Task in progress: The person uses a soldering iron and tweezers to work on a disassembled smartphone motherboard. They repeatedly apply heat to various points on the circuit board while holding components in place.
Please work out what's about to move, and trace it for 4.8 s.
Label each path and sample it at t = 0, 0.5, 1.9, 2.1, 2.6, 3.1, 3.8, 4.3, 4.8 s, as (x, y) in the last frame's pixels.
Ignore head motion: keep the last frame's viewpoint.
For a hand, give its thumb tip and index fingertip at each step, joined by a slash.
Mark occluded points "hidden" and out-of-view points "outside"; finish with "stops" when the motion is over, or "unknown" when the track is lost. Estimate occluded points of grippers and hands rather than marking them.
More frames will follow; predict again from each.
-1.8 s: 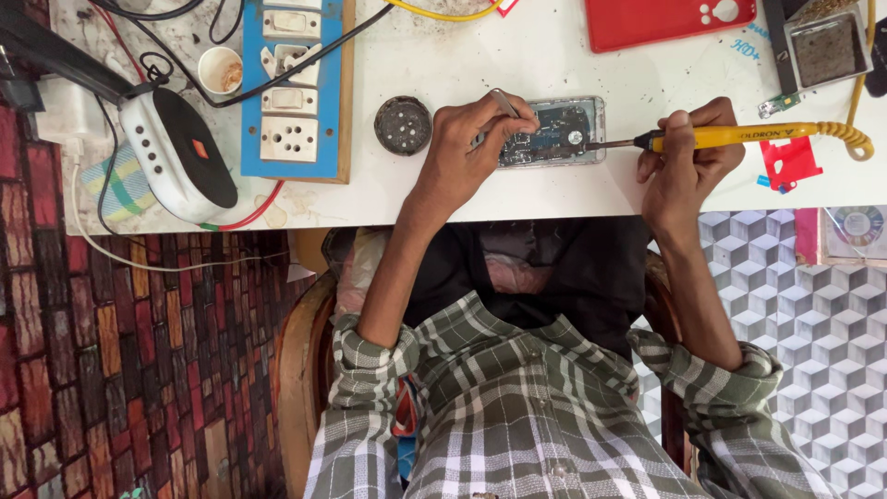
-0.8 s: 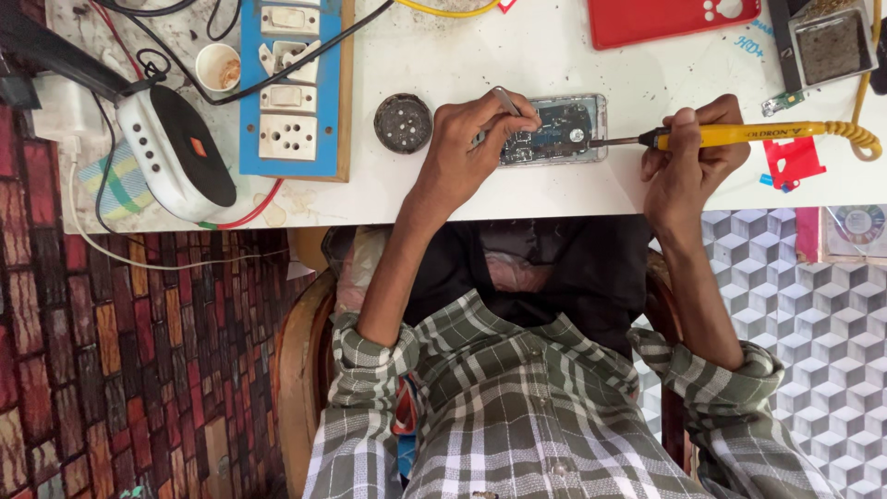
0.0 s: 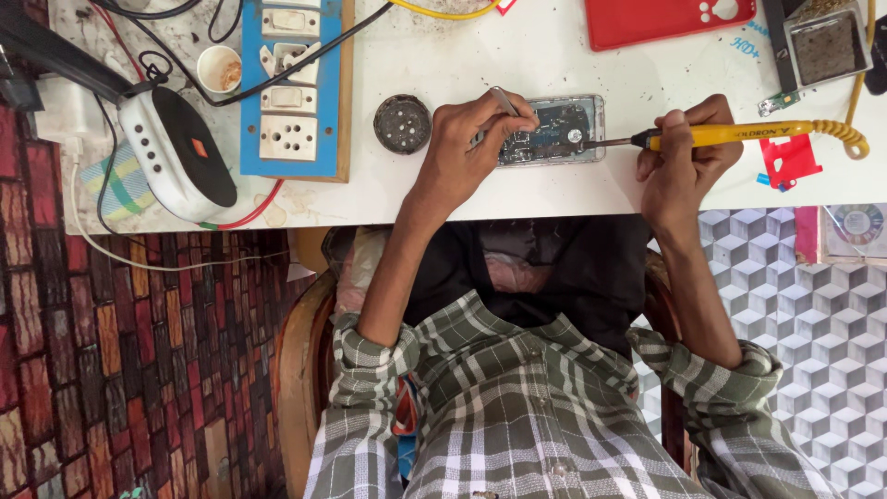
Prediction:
yellow soldering iron: (701, 136) (696, 135) (691, 135) (691, 134) (688, 135) (686, 135) (686, 135) (737, 139) (736, 135)
metal tweezers: (504, 103) (503, 103) (505, 104) (504, 105) (505, 106) (505, 106) (505, 105) (502, 104) (469, 120)
left hand: (521, 118)/(523, 121) (522, 117)/(521, 120) (521, 118)/(523, 122) (521, 120)/(525, 124) (522, 118)/(524, 122) (523, 120)/(527, 122) (523, 118)/(525, 119) (519, 119)/(524, 114) (485, 120)/(488, 112)
right hand: (679, 111)/(678, 130) (672, 110)/(670, 130) (665, 112)/(662, 130) (668, 111)/(662, 130) (666, 112)/(662, 130) (662, 114)/(659, 134) (660, 115)/(659, 133) (760, 113)/(724, 133) (783, 116)/(729, 130)

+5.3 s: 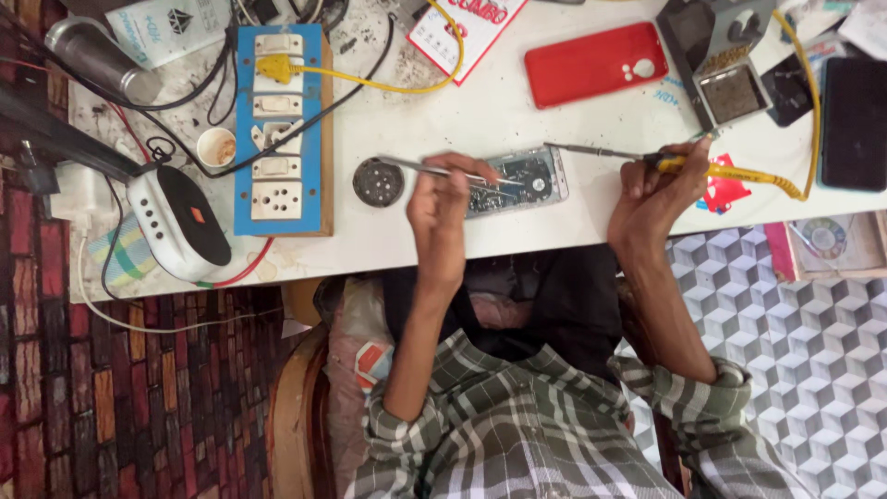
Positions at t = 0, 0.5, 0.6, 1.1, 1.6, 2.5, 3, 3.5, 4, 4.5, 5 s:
yellow soldering iron: (682, 164) (683, 168) (682, 168) (687, 162) (700, 166) (692, 164) (700, 166) (696, 166) (678, 162) (681, 162) (666, 163)
metal tweezers: (446, 172) (482, 149) (480, 158) (453, 182) (471, 180) (457, 276) (487, 185) (499, 236) (475, 180) (464, 151) (478, 173)
opened smartphone with exposed motherboard: (510, 182) (510, 182) (510, 182) (495, 184) (521, 202) (469, 183) (498, 172) (503, 201) (498, 194) (502, 183) (502, 183)
left hand: (461, 180)/(470, 173) (513, 192)/(474, 164) (512, 203)/(469, 155) (504, 212)/(442, 184) (504, 202)/(468, 206) (475, 268)/(448, 234) (495, 208)/(487, 180) (479, 241)/(466, 211) (487, 194)/(488, 205) (475, 172)/(499, 170) (499, 182)/(507, 169)
right hand: (715, 148)/(674, 157) (715, 152)/(675, 159) (718, 152)/(676, 159) (724, 144)/(681, 153) (738, 151)/(700, 151) (729, 146)/(688, 159) (739, 150)/(700, 156) (739, 151)/(696, 147) (694, 141)/(664, 156) (707, 139)/(672, 159) (691, 137)/(663, 160)

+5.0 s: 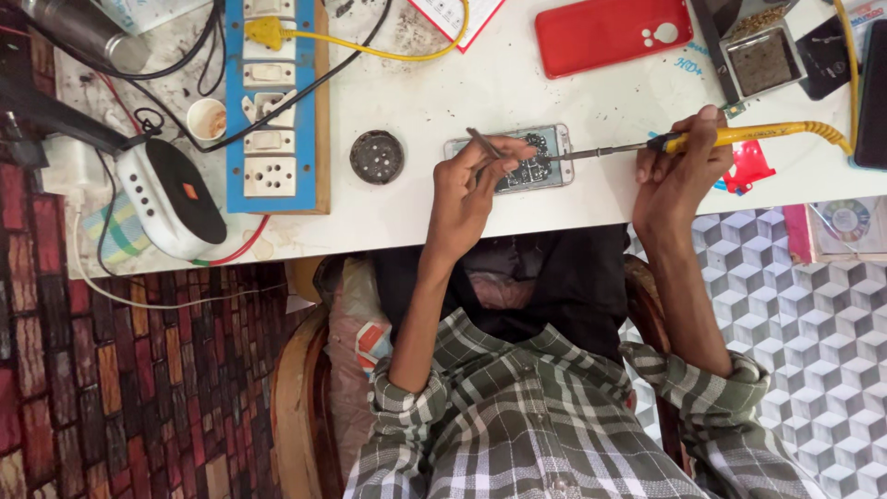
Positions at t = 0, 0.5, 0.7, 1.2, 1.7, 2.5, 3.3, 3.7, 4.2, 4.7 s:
yellow soldering iron: (690, 140) (707, 132) (698, 137) (689, 141) (708, 130) (713, 149) (712, 143) (703, 141) stops
metal tweezers: (491, 148) (477, 147) (481, 146) (492, 152) (476, 146) (473, 150) (478, 157) stops
left hand: (513, 158)/(522, 144) (500, 156)/(512, 146) (505, 158)/(516, 146) (502, 159)/(519, 143) (497, 153)/(509, 141) (499, 162)/(505, 141) (498, 162)/(504, 163) (496, 164)/(512, 157) (493, 163)/(503, 167) (490, 165)/(499, 174)
right hand: (719, 111)/(686, 136) (750, 121)/(699, 119) (736, 117)/(689, 134) (710, 111)/(682, 137) (720, 113)/(699, 126) (736, 135)/(716, 142) (735, 126)/(708, 142) (731, 126)/(706, 142) (728, 125)/(701, 146) (722, 123)/(702, 138)

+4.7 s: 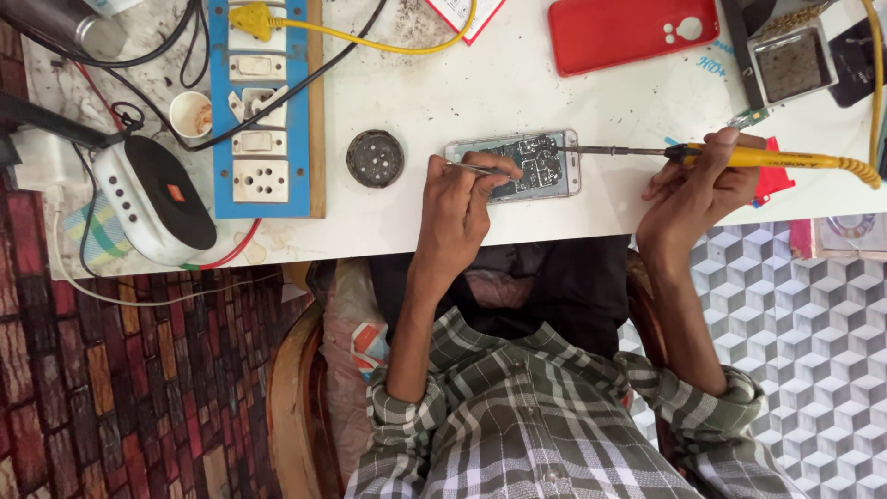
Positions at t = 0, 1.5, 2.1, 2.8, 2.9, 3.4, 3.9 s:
right hand: (735, 136)/(712, 148) (741, 140)/(720, 151) (741, 139)/(719, 150) (735, 135)/(715, 146) (733, 134)/(714, 147) (748, 145)/(731, 150) (738, 138)/(721, 148)

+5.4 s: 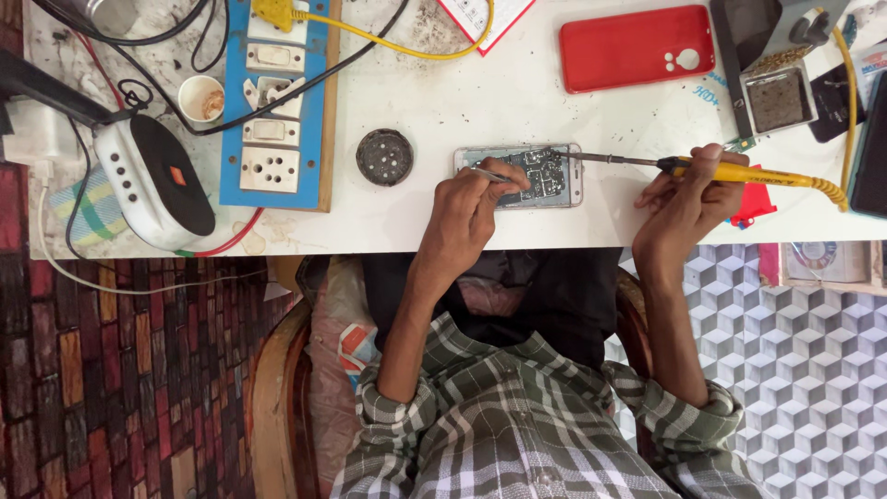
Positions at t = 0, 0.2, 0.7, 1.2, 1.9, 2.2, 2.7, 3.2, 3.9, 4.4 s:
metal tweezers: (489, 175) (489, 175) (489, 174) (489, 171) (487, 165) (489, 163) (491, 164) (489, 164) (492, 160) (488, 157)
left hand: (492, 184)/(502, 193) (493, 183)/(506, 189) (493, 182)/(497, 192) (490, 183)/(509, 184) (494, 178)/(513, 176) (502, 175)/(515, 173) (501, 181)/(522, 173) (500, 180)/(517, 173) (508, 175)/(524, 170) (508, 158)/(521, 164)

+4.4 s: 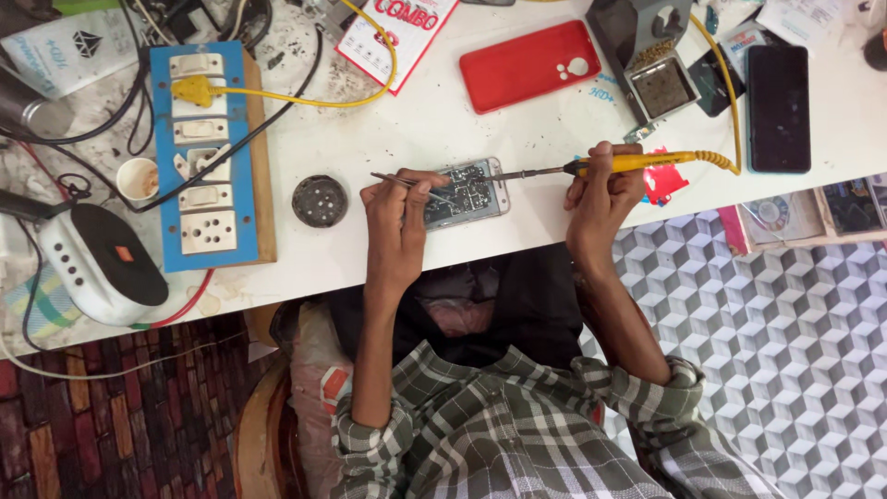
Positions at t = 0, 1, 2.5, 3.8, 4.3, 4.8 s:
yellow soldering iron: (604, 165) (606, 162) (583, 156) stops
right hand: (607, 145)/(599, 159) (614, 142)/(602, 155) (584, 138)/(575, 152) (597, 138)/(585, 148) stops

